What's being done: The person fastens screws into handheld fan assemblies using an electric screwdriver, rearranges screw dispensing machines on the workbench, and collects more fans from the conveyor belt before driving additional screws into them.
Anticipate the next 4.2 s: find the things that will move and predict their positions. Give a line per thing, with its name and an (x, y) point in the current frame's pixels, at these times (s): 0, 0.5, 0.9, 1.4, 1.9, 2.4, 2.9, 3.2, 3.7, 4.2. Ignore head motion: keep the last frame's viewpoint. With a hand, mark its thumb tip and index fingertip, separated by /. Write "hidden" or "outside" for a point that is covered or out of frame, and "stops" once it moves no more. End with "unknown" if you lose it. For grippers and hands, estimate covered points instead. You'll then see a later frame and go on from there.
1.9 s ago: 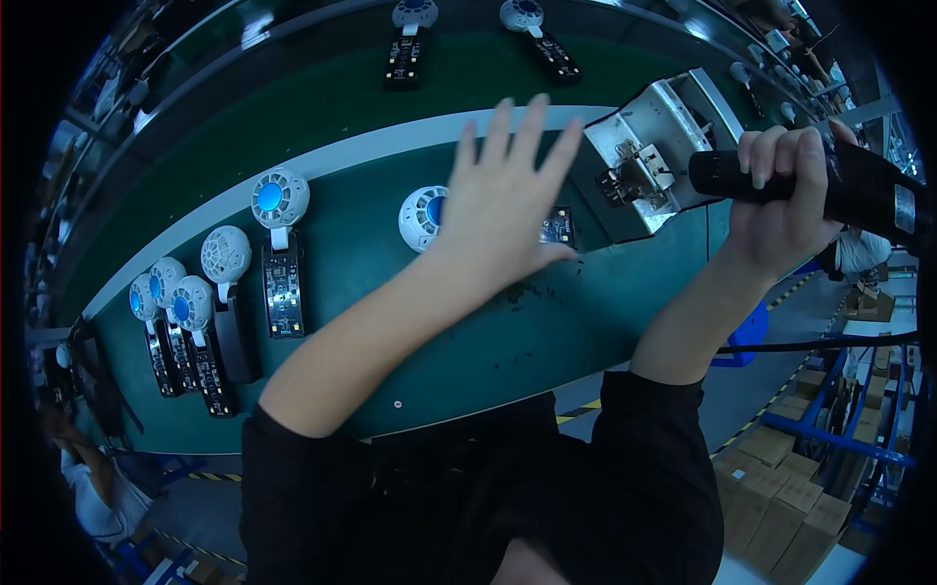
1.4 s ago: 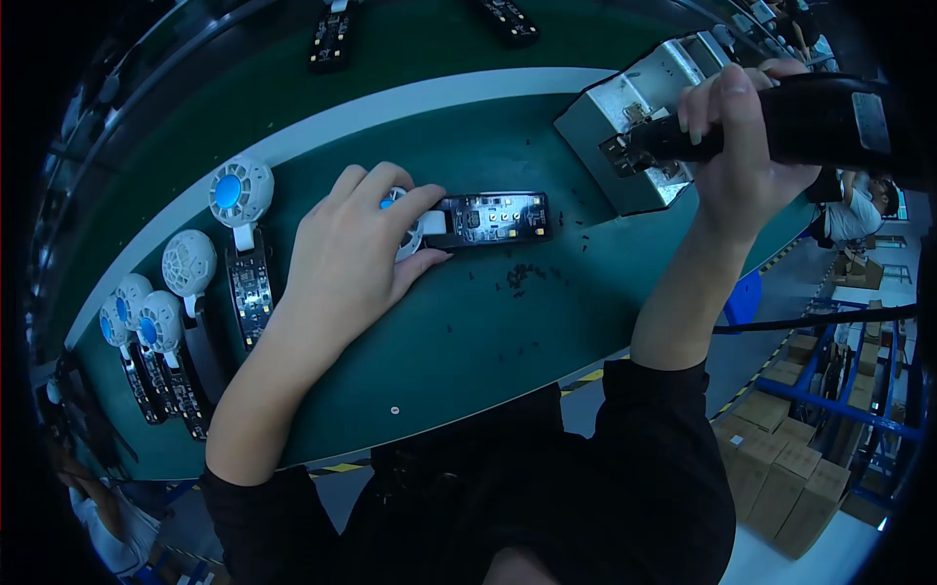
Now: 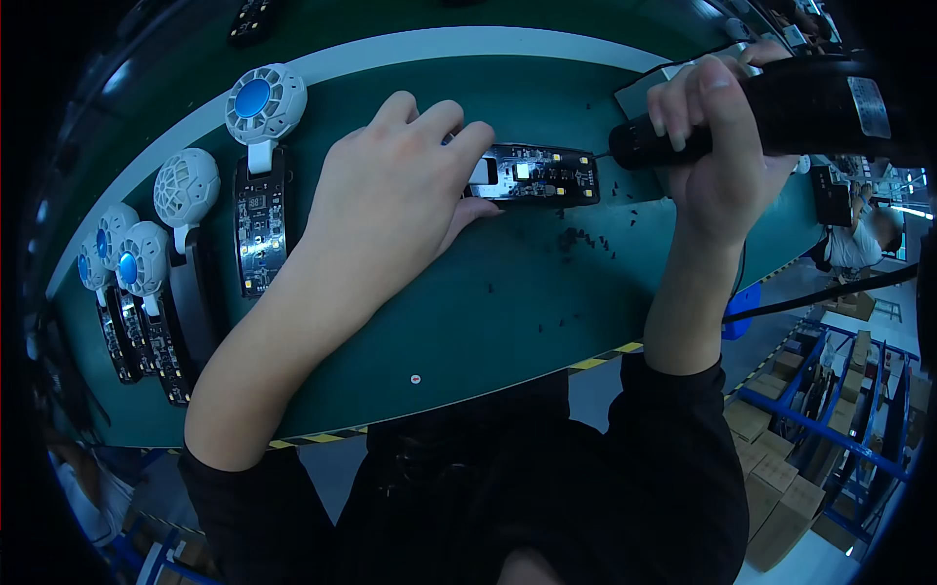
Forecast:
black electric screwdriver: (761, 114) (838, 177) (766, 167) (754, 161) (828, 177) (821, 185) (811, 152) (706, 168) (661, 148) (851, 188)
handheld fan with white head and exposed circuit board: (490, 173) (507, 162) (490, 164) (500, 160) (501, 154) (488, 155) (502, 155) (493, 160) (486, 155) (437, 43)
left hand: (473, 199)/(475, 134) (480, 188)/(481, 126) (472, 188)/(476, 126) (474, 183)/(478, 121) (468, 182)/(466, 120) (477, 180)/(468, 129) (476, 182)/(473, 124) (482, 185)/(476, 130) (468, 161)/(466, 142) (414, 72)/(417, 10)
right hand: (707, 71)/(730, 37) (855, 140)/(863, 132) (786, 129)/(787, 102) (735, 113)/(762, 66) (852, 149)/(851, 146) (869, 171)/(855, 174) (832, 120)/(840, 114) (790, 142)/(751, 188) (665, 112)/(672, 81) (856, 157)/(881, 137)

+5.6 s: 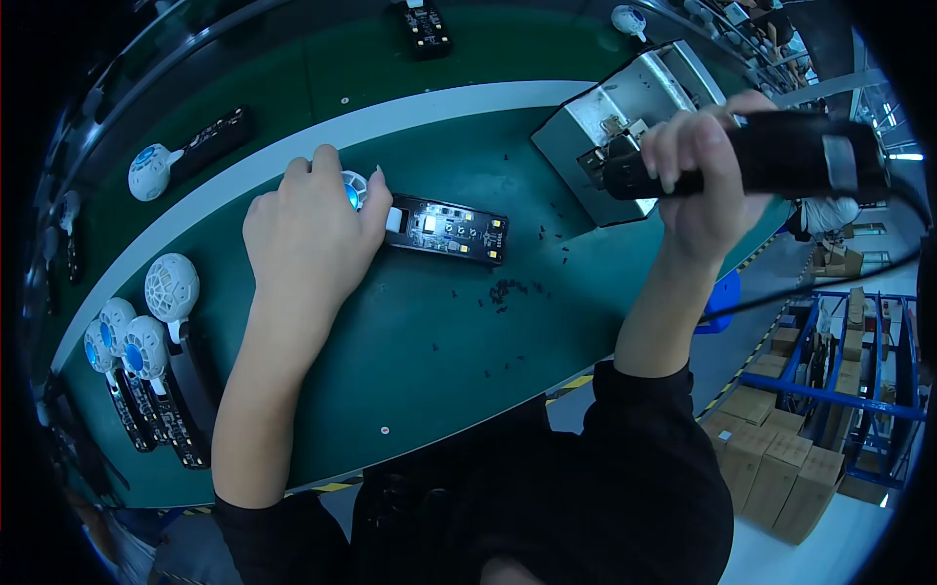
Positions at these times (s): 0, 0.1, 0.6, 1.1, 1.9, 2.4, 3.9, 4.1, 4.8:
black electric screwdriver: (747, 156) (783, 191) (758, 161) (673, 176) (532, 114) (812, 171) (749, 162) (776, 206) (676, 172)
handheld fan with white head and exposed circuit board: (410, 224) (413, 223) (414, 224) (435, 225) (430, 230) (399, 196) (403, 196) (404, 197) (439, 224)
left hand: (374, 176)/(326, 176) (375, 181)/(330, 182) (376, 177)/(358, 178) (401, 193)/(377, 197) (402, 190)/(382, 201) (362, 161)/(341, 170) (362, 163)/(341, 169) (363, 163)/(342, 170) (402, 186)/(382, 196)
right hand: (716, 130)/(739, 90) (795, 172)/(814, 129) (741, 127)/(764, 89) (740, 135)/(721, 92) (430, 118)/(476, 59) (779, 125)/(802, 87) (741, 131)/(764, 84) (810, 198)/(830, 155) (658, 140)/(656, 60)

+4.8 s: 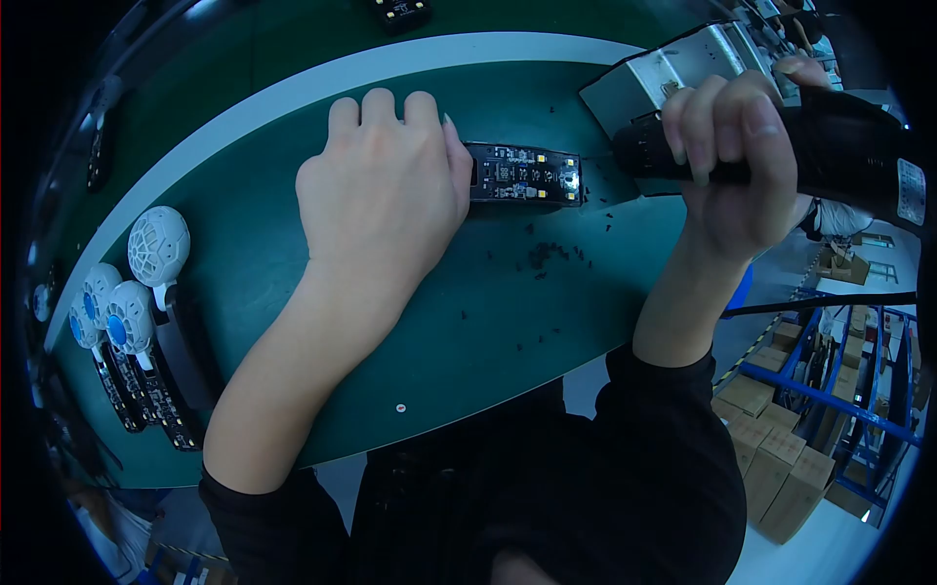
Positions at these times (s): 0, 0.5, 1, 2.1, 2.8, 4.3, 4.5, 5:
black electric screwdriver: (776, 149) (764, 114) (846, 157) (746, 156) (795, 164) (821, 147) (844, 222) (824, 230)
handheld fan with white head and exposed circuit board: (480, 173) (458, 179) (453, 164) (425, 182) (397, 198) (434, 187) (420, 190) (394, 201)
left hand: (437, 126)/(411, 136) (437, 126)/(409, 136) (414, 114)/(383, 124) (405, 106)/(378, 116) (402, 107)/(373, 110) (408, 110)/(377, 116) (402, 106)/(378, 113) (406, 117)/(375, 117)
right hand: (760, 112)/(765, 30) (727, 90)/(736, 48) (852, 134)/(871, 101) (704, 135)/(714, 59) (825, 147)/(841, 108) (823, 110)/(834, 68) (893, 237)/(909, 208) (882, 241)/(880, 224)

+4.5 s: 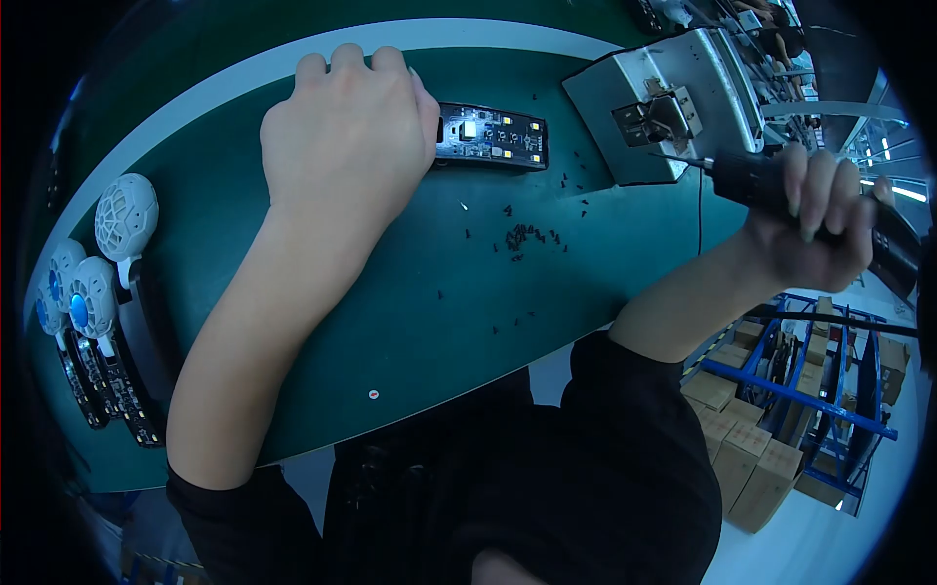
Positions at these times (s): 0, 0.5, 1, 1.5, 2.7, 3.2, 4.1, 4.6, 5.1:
black electric screwdriver: (820, 205) (804, 206) (701, 131) (697, 57) (734, 218) (699, 217) (701, 220) (727, 227) (837, 213)
handheld fan with white head and exposed circuit board: (447, 133) (448, 133) (445, 135) (447, 133) (262, 11) hidden hidden hidden hidden
handheld fan with white head and exposed circuit board: hidden hidden hidden hidden (716, 1) (716, 1) (716, 1) (716, 1) outside
metal screw dispensing machine: (662, 107) (662, 107) (662, 107) (662, 107) (662, 107) (708, 109) (729, 123) (709, 115) (709, 115)
left hand: (401, 77)/(373, 82) (402, 88)/(370, 87) (406, 84)/(372, 84) (411, 90)/(373, 85) outside (648, 186)/(657, 60) (662, 197)/(670, 66) outside outside
right hand: (866, 218)/(880, 192) (857, 216)/(855, 199) (682, 95)/outside (557, 23)/outside (758, 200)/(750, 189) (720, 195)/(714, 188) (721, 199)/(715, 192) (747, 214)/(746, 198) (861, 197)/(849, 201)

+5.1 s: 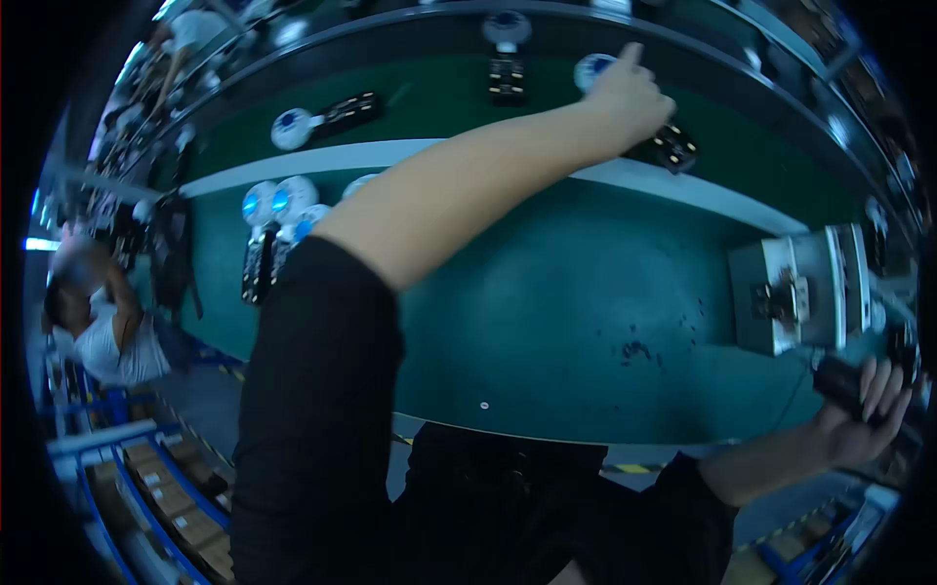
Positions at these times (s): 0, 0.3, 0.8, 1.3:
black electric screwdriver: (871, 402) (889, 350) (859, 297) (867, 299)
handheld fan with white head and exposed circuit board: (638, 117) (704, 249) (699, 257) (684, 259)
left hand: (630, 116)/(645, 107) (609, 226)/(632, 193) (619, 254)/(626, 215) (634, 272)/(650, 238)
right hand: (902, 387)/(889, 390) (895, 313)/(917, 283) (850, 269)/(861, 251) (891, 284)/(897, 260)

